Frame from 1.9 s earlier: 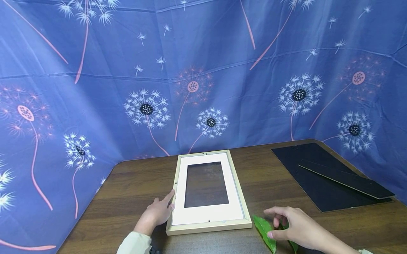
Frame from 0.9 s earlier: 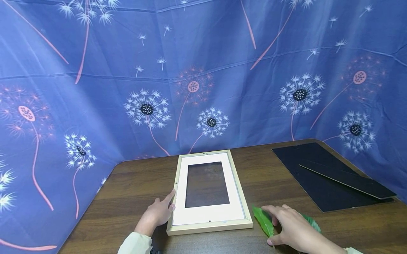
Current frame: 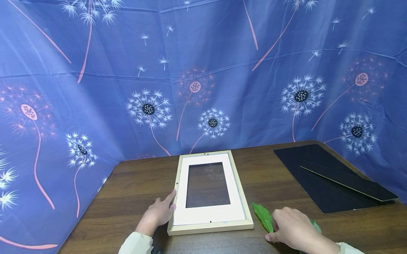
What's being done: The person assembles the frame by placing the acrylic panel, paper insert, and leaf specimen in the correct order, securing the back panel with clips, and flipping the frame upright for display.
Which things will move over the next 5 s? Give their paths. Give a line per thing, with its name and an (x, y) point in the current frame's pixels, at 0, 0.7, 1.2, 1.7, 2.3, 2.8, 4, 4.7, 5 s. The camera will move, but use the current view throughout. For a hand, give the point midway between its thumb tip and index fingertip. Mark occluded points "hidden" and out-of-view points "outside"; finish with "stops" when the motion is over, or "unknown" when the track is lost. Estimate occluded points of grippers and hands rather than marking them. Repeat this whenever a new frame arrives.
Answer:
short light green leaf: (263, 217) (260, 208) (257, 197) (258, 189) (246, 176) (226, 168) (202, 173) (198, 176) (196, 177)
right hand: (277, 240) (278, 230) (278, 219) (280, 210) (265, 191) (243, 183) (220, 183) (214, 185) (212, 187)

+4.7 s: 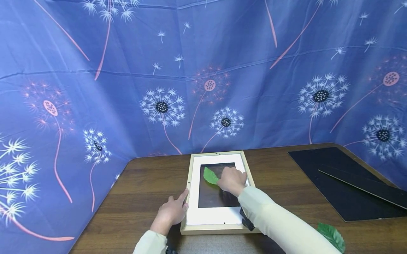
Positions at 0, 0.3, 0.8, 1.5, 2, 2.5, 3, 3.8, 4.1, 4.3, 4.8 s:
right hand: (227, 187) (225, 188) (224, 188) (223, 189) (227, 185) (235, 180) (251, 179) (279, 190) (291, 194) (298, 198) (313, 215)

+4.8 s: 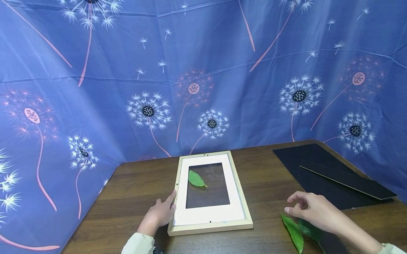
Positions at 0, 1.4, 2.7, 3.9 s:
long light green leaf: (293, 233) (292, 233) (280, 221) (266, 194)
right hand: (291, 207) (305, 249) (298, 246) (288, 210)

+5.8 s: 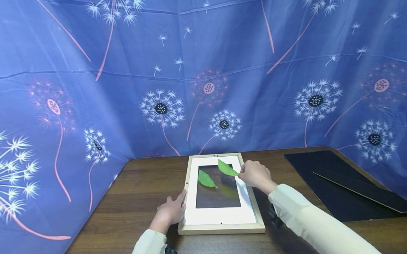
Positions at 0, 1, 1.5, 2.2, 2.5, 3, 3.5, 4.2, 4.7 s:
long light green leaf: (226, 169) (221, 170) (218, 172) stops
right hand: (247, 180) (240, 177) (236, 177) (235, 179) (234, 179) (235, 179) (238, 175) (238, 171) (249, 171)

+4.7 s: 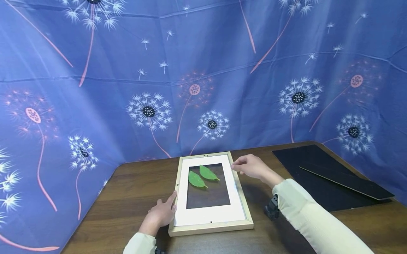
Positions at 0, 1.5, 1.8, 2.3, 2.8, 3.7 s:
right hand: (236, 169) (290, 189) (301, 195) (315, 210) (323, 225) (324, 247)

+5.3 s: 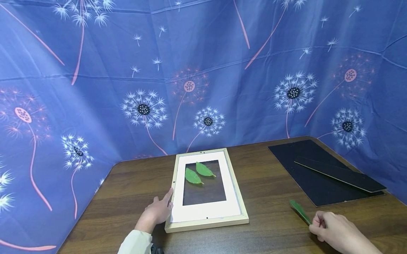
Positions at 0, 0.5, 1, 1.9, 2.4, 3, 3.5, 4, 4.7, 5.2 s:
dark green broad leaf: hidden (300, 215) (294, 207) (262, 182) (241, 177) (225, 177) (215, 182) (211, 186) stops

